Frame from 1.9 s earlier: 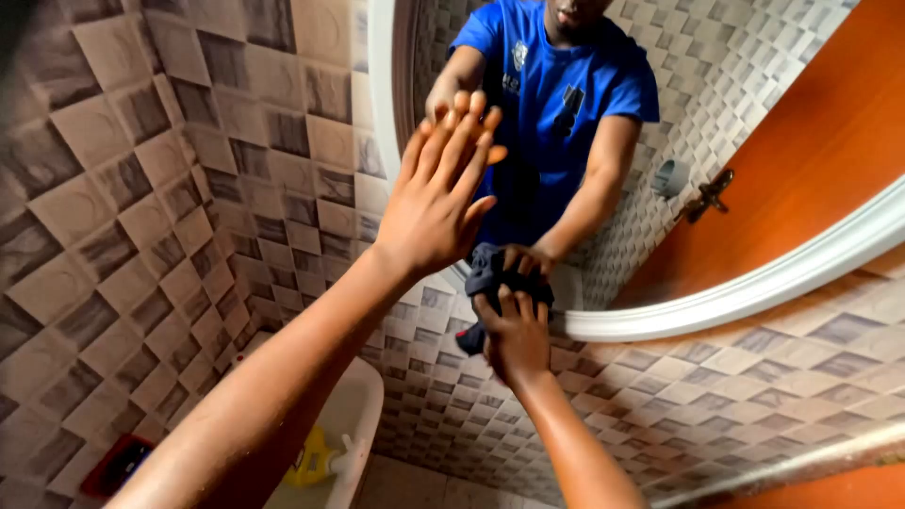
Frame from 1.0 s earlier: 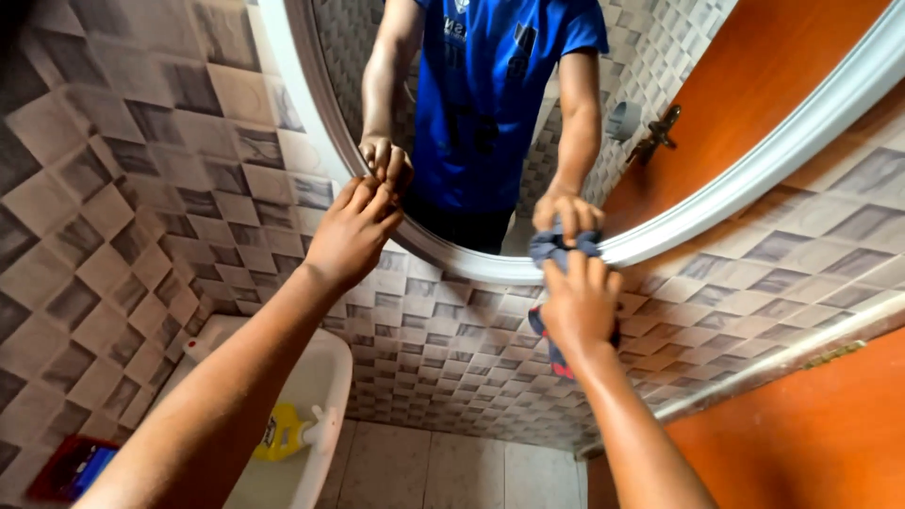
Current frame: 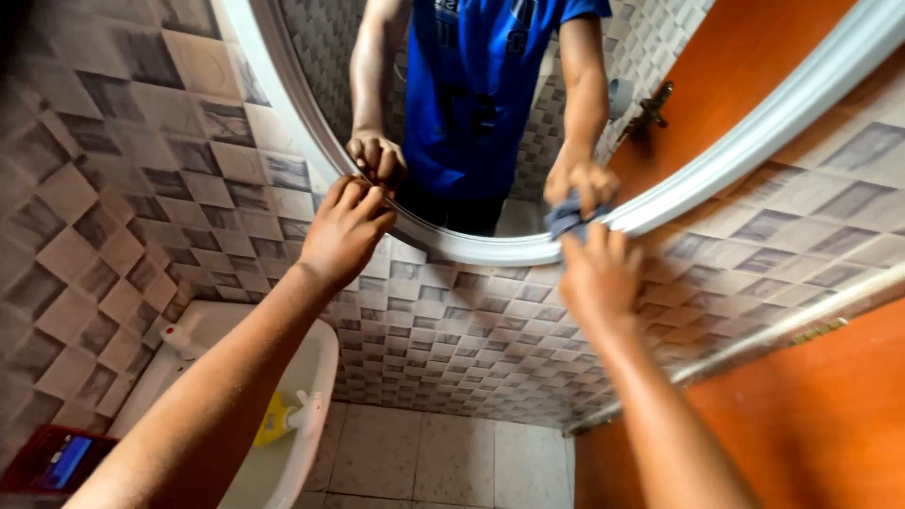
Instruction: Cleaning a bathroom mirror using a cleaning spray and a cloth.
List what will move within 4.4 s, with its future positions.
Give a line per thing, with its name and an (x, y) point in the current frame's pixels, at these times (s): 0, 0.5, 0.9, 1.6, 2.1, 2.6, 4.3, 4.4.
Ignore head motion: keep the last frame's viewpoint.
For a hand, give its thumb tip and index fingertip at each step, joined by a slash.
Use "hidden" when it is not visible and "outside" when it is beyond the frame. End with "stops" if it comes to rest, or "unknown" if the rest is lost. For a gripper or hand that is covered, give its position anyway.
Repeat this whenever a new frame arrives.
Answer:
dark cloth with red lettering: (575, 238) (762, 101) (631, 185) (437, 270) (635, 102) (490, 201) hidden hidden
left hand: (380, 226)/(384, 220) (375, 216)/(393, 185) (377, 214)/(390, 198) (375, 211)/(383, 192) (368, 214)/(382, 189) (365, 219)/(382, 189) (326, 178)/(318, 167) (325, 178)/(318, 170)
right hand: (576, 256)/(567, 240) (744, 109)/(840, 27) (585, 187)/(649, 165) (461, 265)/(446, 246) (668, 61)/outside (479, 222)/(478, 211) unknown

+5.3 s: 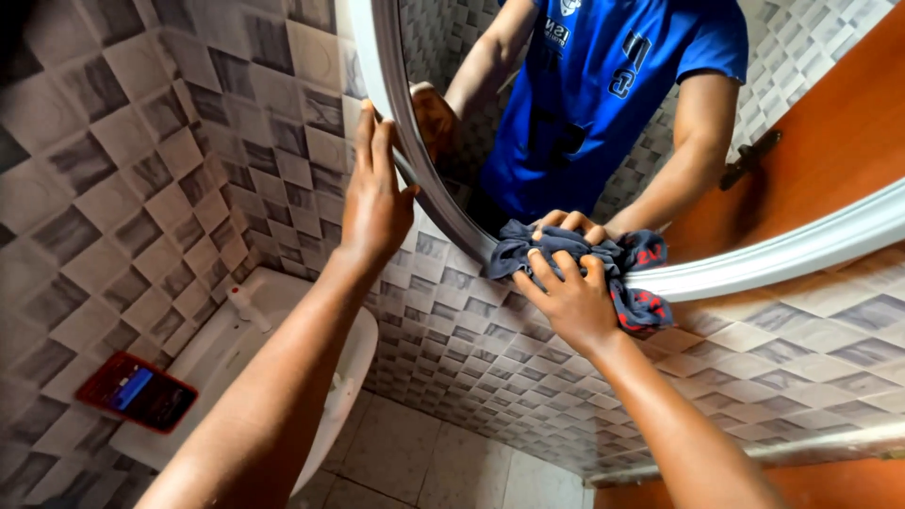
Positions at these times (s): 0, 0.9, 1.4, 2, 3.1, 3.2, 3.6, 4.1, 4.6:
dark cloth with red lettering: (580, 271) (449, 166) (428, 82) outside outside outside outside outside outside
left hand: (409, 190)/(387, 123) (388, 180)/(375, 120) (358, 139)/(336, 55) outside unknown
right hand: (537, 289)/(520, 273) (405, 152)/(394, 136) (383, 51)/(363, 27) outside unknown

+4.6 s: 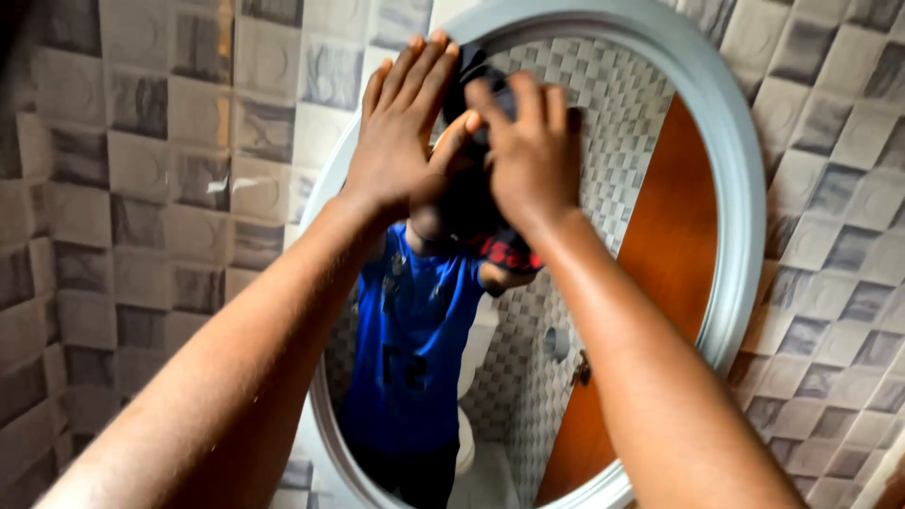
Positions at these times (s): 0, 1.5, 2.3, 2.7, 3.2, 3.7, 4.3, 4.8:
dark cloth with red lettering: (481, 163) (372, 300) outside outside outside outside outside outside
left hand: (473, 119)/(448, 43) (329, 249)/(300, 186) outside outside outside outside outside outside
right hand: (502, 131)/(488, 91) (365, 274)/(334, 242) outside outside outside outside outside outside

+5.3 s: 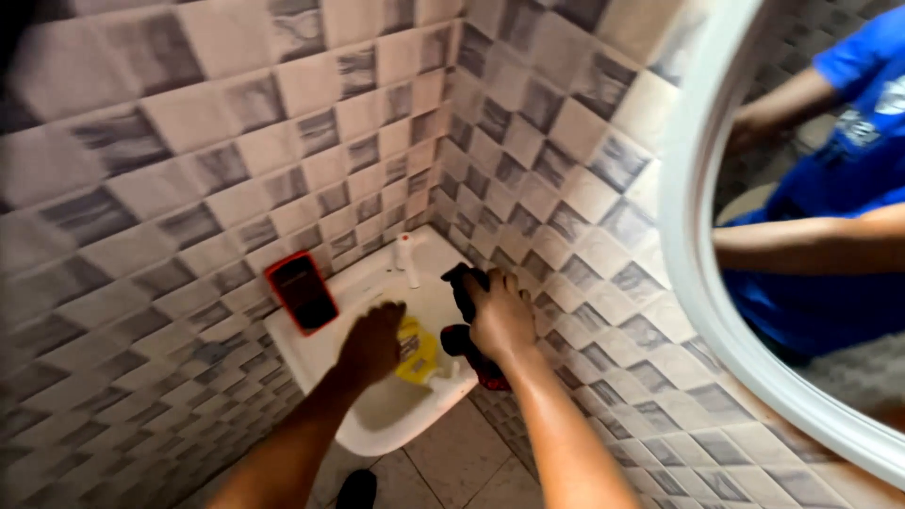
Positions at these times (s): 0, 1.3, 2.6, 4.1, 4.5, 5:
dark cloth with red lettering: (470, 325) (349, 302) (374, 319) (401, 333) (441, 335) (489, 329)
phone in red case: (301, 291) (298, 283) (283, 277) (293, 286) stops
left hand: (396, 345)/(404, 305) (267, 257)/(287, 258) (309, 283)/(266, 280) (356, 327)/(346, 284) (400, 349)/(414, 291) (419, 384)/(452, 349)
right hand: (465, 323)/(466, 275) (340, 301)/(335, 257) (359, 312)/(363, 272) (387, 325)/(393, 279) (435, 325)/(436, 281) (485, 320)/(487, 281)

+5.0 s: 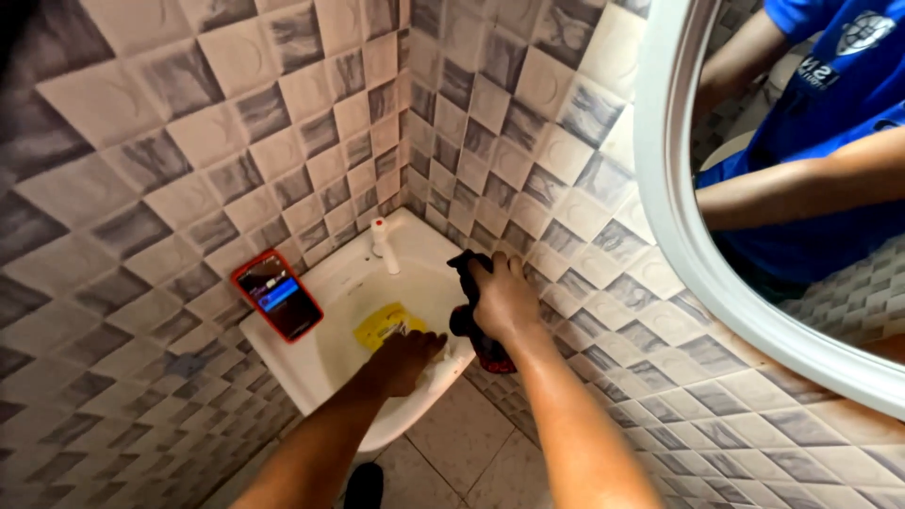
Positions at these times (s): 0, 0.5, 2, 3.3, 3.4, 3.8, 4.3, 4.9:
dark cloth with red lettering: (477, 314) (471, 302) (379, 280) (345, 280) (350, 281) (412, 288) (505, 318) (610, 295)
yellow spray bottle: (389, 328) (389, 328) (389, 328) (389, 328) (389, 328) (389, 328) (382, 330) (441, 310)
phone in red case: (277, 296) (277, 296) (305, 303) (248, 275) (259, 287) stops
left hand: (415, 379)/(444, 339) (424, 371)/(446, 343) (315, 307)/(314, 302) (286, 287)/(295, 266) (303, 302)/(313, 278) (399, 366)/(424, 327) (418, 367)/(436, 327) (525, 233)/(516, 196)
right hand: (472, 305)/(470, 266) (470, 293)/(466, 253) (368, 281)/(365, 243) (332, 278)/(330, 237) (339, 275)/(334, 239) (409, 271)/(396, 241) (516, 299)/(500, 262) (647, 258)/(643, 191)

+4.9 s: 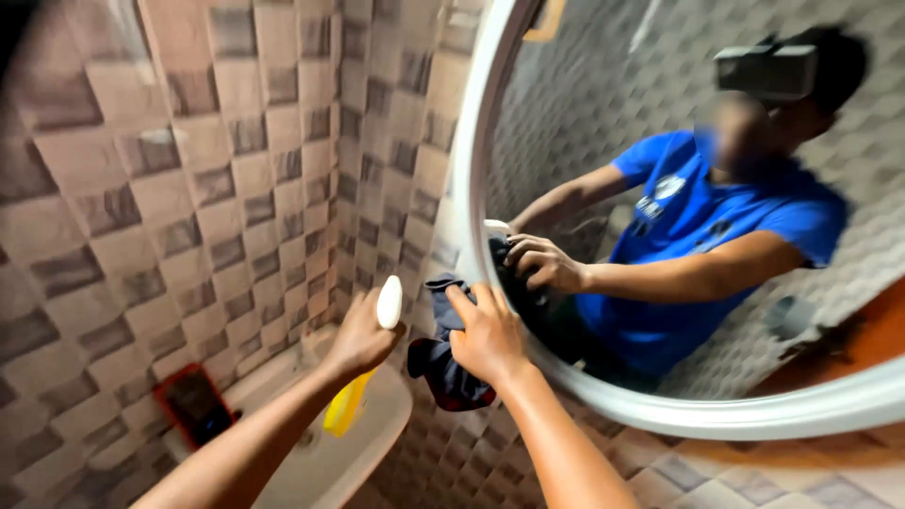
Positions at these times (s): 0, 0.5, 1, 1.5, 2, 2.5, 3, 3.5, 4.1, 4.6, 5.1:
dark cloth with red lettering: (447, 351) (640, 243) (779, 341) (794, 376) (710, 373) (534, 368) (441, 381) (415, 416) (444, 437) (477, 399) (599, 268)
yellow spray bottle: (351, 389) (502, 265) (648, 269) (595, 345) (476, 394) (399, 403) (350, 409) (369, 409) (360, 428) (378, 441) (378, 441)
left hand: (399, 322)/(391, 300) (567, 168)/(563, 141) (759, 172)/(744, 148) (713, 273)/(701, 242) (573, 338)/(568, 317) (475, 369)/(458, 329) (395, 384)/(387, 344) (371, 424)/(377, 386) (387, 461)/(403, 437) (445, 392)/(461, 352) (574, 247)/(608, 194)
right hand: (463, 325)/(452, 287) (665, 218)/(670, 161) (808, 292)/(834, 233) (828, 329)/(848, 275) (733, 327)/(737, 285) (545, 326)/(535, 289) (447, 352)/(434, 323) (417, 403)/(408, 376) (450, 421)/(440, 392) (498, 388)/(482, 359) (626, 255)/(612, 226)

